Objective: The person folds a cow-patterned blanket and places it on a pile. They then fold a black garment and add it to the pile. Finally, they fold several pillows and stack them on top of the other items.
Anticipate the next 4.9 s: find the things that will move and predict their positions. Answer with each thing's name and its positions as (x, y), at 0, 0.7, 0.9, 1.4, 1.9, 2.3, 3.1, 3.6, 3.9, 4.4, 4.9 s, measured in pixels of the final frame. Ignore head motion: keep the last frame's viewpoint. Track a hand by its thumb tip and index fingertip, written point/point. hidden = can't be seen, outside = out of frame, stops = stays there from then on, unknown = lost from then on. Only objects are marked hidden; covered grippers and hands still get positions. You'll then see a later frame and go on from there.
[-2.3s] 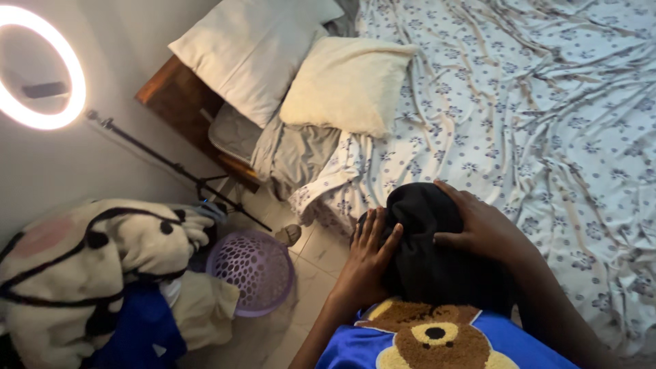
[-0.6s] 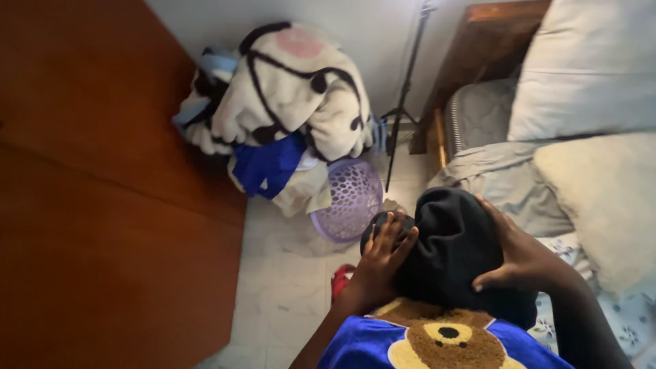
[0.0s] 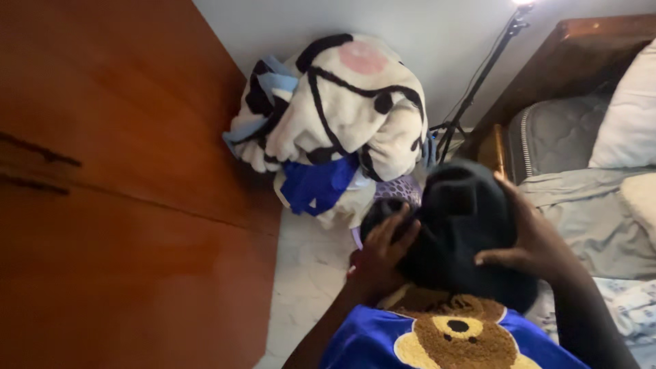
black garment: (456, 236) (309, 63) (301, 89) (301, 89) (301, 89) (301, 89) (301, 89) hidden hidden hidden hidden
left hand: (413, 264)/(418, 222) (280, 82)/(267, 32) (325, 130)/(312, 94) (375, 184)/(365, 145) (437, 248)/(453, 204) (457, 312)/(473, 268) outside outside outside outside outside
right hand: (477, 261)/(497, 175) (346, 69)/(371, 17) (353, 147)/(359, 108) (463, 240)/(485, 226) (510, 317)/(545, 314) outside outside outside outside outside outside

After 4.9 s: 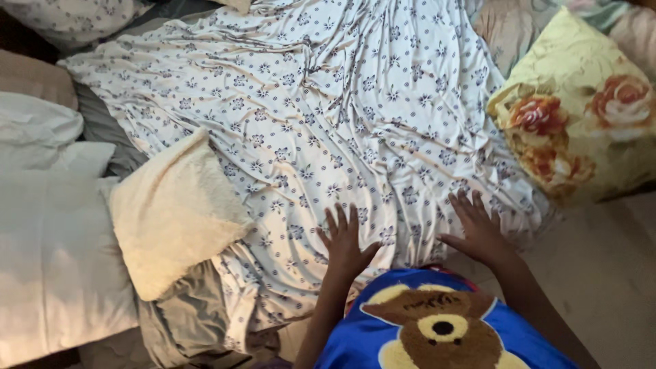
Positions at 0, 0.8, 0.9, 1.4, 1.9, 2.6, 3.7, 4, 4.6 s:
yellow rose-print pillow: (576, 111) (576, 111) (576, 111) (575, 111) (540, 124) (478, 140) (444, 159) (433, 163) (390, 178)
left hand: (378, 246)/(352, 206) (431, 169)/(406, 132) (431, 168)/(405, 132) (432, 166)/(406, 132) (422, 184)/(395, 154) (428, 195)/(404, 166) (422, 194)/(407, 194) (385, 181)/(382, 182) (376, 194)/(354, 181)
right hand: (439, 239)/(451, 197) (482, 155)/(498, 116) (486, 144)/(504, 104) (563, 99)/(614, 59) (512, 120)/(524, 101) (480, 184)/(480, 160) (455, 162)/(450, 156) (468, 165)/(478, 162) (427, 193)/(426, 199)

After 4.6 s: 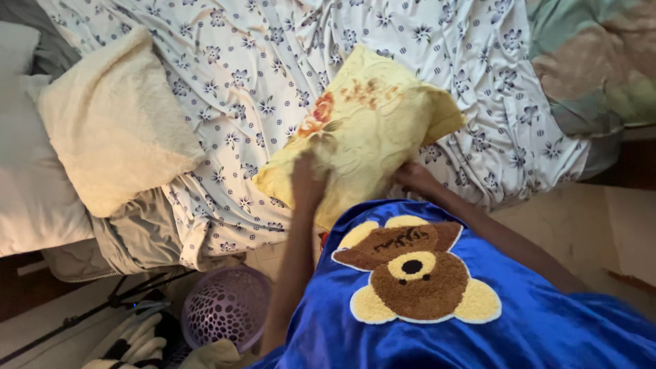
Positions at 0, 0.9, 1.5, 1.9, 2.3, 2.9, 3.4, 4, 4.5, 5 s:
yellow rose-print pillow: (359, 133) (354, 136) (363, 152) (363, 146) (363, 155) (361, 173) (365, 173) (366, 191) (363, 175) (345, 163)
left hand: (331, 166)/(307, 146) (367, 146)/(371, 109) (393, 172)/(392, 136) (382, 164)/(359, 128) (369, 169)/(343, 140) (360, 168)/(334, 145) (368, 183)/(345, 155) (346, 229)/(302, 226) (311, 183)/(286, 177) (343, 208)/(310, 181)
right hand: (390, 171)/(391, 173) (418, 143)/(415, 161) (438, 168)/(430, 176) (436, 146)/(437, 140) (378, 192)/(384, 143) (362, 193)/(372, 151) (378, 214)/(386, 171) (400, 223)/(398, 181) (369, 209)/(375, 164) (375, 181)/(371, 140)

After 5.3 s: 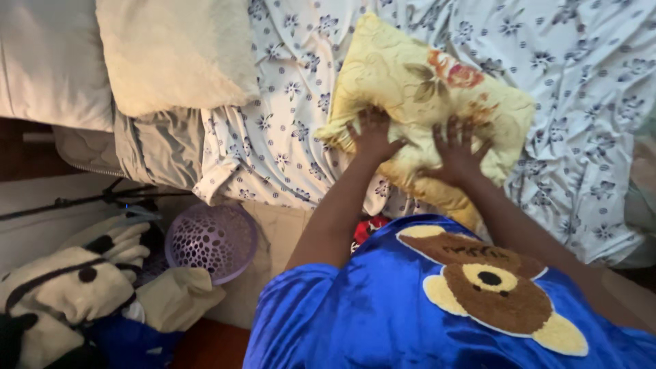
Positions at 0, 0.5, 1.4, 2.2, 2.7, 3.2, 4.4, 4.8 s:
yellow rose-print pillow: (428, 113) (426, 117) (427, 133) (422, 146) (427, 149) (423, 148) (420, 131) (425, 132)
left hand: (406, 142)/(383, 109) (389, 147)/(372, 114) (373, 165)/(365, 154) (393, 187)/(374, 151) (402, 180)/(382, 142) (396, 168)/(375, 124) (398, 150)/(375, 114) (386, 148)/(373, 112)
right hand: (418, 176)/(436, 125) (406, 180)/(425, 128) (463, 202)/(474, 177) (430, 189)/(450, 146) (435, 169)/(450, 137) (427, 160)/(449, 124) (411, 156)/(436, 113) (420, 148)/(446, 110)

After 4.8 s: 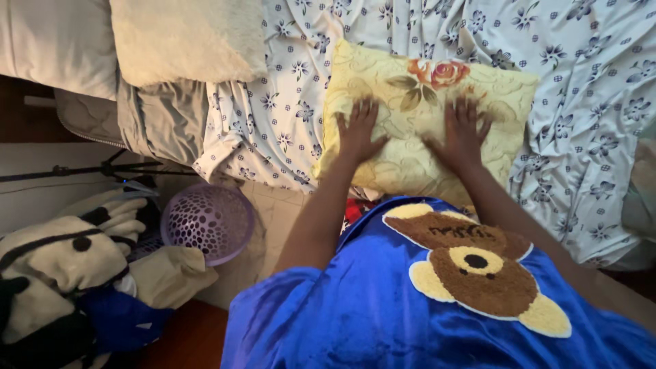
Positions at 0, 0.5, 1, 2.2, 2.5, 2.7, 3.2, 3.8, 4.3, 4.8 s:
yellow rose-print pillow: (428, 123) (432, 133) (435, 132) (430, 144) (428, 149) (432, 149) (434, 149) (431, 156) (434, 167) (427, 156)
left hand: (388, 139)/(375, 100) (372, 202)/(367, 152) (328, 159)/(305, 154) (277, 198)/(282, 199) (351, 156)/(339, 148) (393, 170)/(369, 141) (392, 185)/(339, 148) (362, 182)/(357, 173) (362, 207)/(329, 184) (380, 152)/(327, 127)
right hand: (422, 139)/(451, 100) (466, 206)/(514, 174) (500, 190)/(513, 174) (522, 202)/(539, 195) (475, 178)/(507, 150) (454, 196)/(487, 157) (470, 195)/(535, 176) (479, 211)/(479, 197) (506, 204)/(554, 188) (465, 169)/(526, 132)

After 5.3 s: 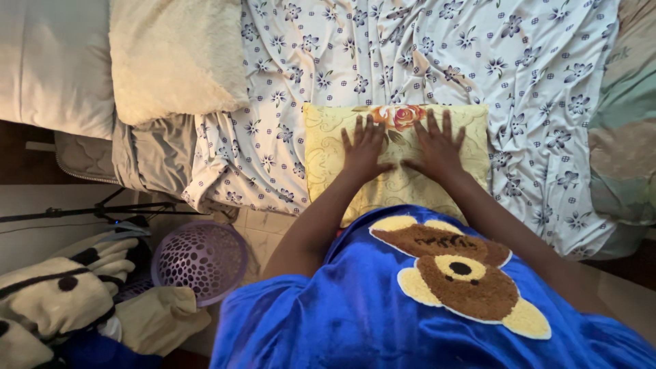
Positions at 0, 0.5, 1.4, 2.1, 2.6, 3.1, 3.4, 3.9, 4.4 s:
yellow rose-print pillow: (397, 162) (399, 159) (398, 152) (412, 166) (411, 178) (412, 207) (362, 234) (260, 284) (205, 335)
left hand: (395, 169)/(382, 121) (385, 160)/(381, 110) (379, 160)/(375, 112) (384, 174)/(389, 145) (386, 182)/(389, 163) (387, 230)/(382, 217) (347, 261)/(339, 246) (261, 308)/(245, 303) (205, 365)/(195, 358)
right hand: (401, 164)/(417, 120) (408, 165)/(405, 106) (407, 158)/(407, 131) (405, 182)/(419, 168) (413, 189)/(419, 166) (410, 233)/(412, 213) (370, 262)/(374, 245) (274, 304)/(266, 290) (226, 340)/(218, 332)

